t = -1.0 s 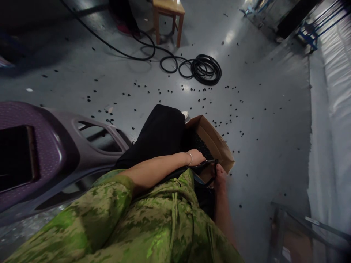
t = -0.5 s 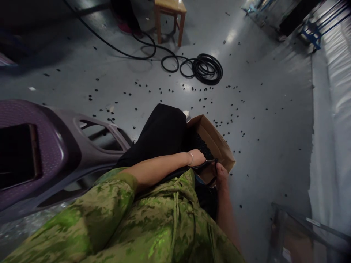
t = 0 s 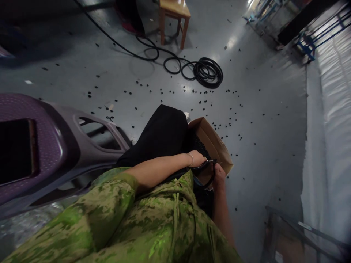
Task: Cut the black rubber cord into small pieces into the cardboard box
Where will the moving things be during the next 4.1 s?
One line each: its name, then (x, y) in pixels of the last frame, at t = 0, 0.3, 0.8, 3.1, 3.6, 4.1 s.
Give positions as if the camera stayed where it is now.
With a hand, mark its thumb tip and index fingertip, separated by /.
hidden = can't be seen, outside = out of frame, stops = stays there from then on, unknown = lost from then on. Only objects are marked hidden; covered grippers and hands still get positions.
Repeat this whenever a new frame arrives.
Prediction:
scissors: (208, 161) (208, 161) (206, 163) (199, 164) (204, 160) (206, 162)
black rubber cord length: (213, 174) (211, 174) (209, 175) (202, 170) (210, 174) (211, 174)
left hand: (203, 164)/(202, 162) (202, 166)/(202, 162) (197, 168)/(197, 165) (195, 166)/(194, 165) (202, 163)/(200, 160) (202, 167)/(202, 164)
right hand: (215, 164)/(213, 170) (213, 164)/(210, 169) (211, 164)/(207, 166) (201, 161)/(200, 168) (215, 166)/(211, 165) (214, 168)/(214, 164)

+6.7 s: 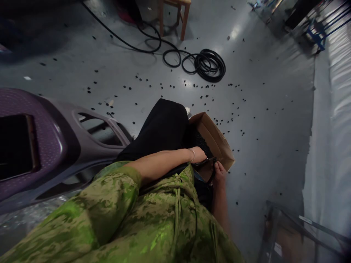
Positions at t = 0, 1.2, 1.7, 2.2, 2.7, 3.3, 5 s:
left hand: (202, 161)/(201, 161) (206, 163)/(205, 159) (202, 162)/(200, 160) (200, 163)/(200, 160) (198, 163)/(199, 161) (197, 163)/(199, 160) (203, 157)/(202, 154)
right hand: (215, 163)/(213, 160) (215, 158)/(212, 159) (214, 158)/(212, 163) (212, 158)/(211, 164) (210, 158)/(209, 164) (208, 159)/(208, 165) (212, 164)/(210, 160)

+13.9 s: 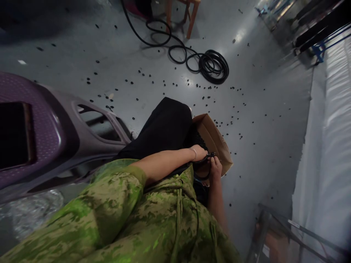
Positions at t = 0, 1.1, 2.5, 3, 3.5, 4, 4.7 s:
black rubber cord length: (210, 169) (208, 168) (205, 165) (204, 164) (204, 164) (203, 163) (211, 171)
left hand: (205, 157)/(203, 155) (200, 161)/(200, 159) (199, 161)/(199, 159) (200, 159)/(199, 158) (198, 159)/(198, 160) (201, 159)/(199, 159) (205, 158)/(204, 154)

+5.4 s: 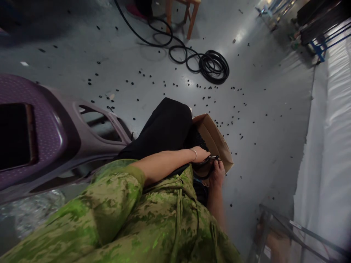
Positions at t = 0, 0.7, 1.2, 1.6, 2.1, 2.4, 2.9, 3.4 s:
left hand: (207, 160)/(206, 157) (207, 161)/(206, 157) (206, 161)/(205, 158) (205, 162)/(205, 158) (202, 163)/(204, 157) (199, 163)/(202, 158) (200, 163)/(202, 157) (202, 161)/(202, 157)
right hand: (215, 160)/(215, 157) (214, 161)/(214, 157) (213, 160)/(211, 158) (214, 160)/(211, 163) (214, 159)/(211, 162) (214, 158)/(211, 162) (214, 157)/(210, 157) (215, 156)/(209, 160)

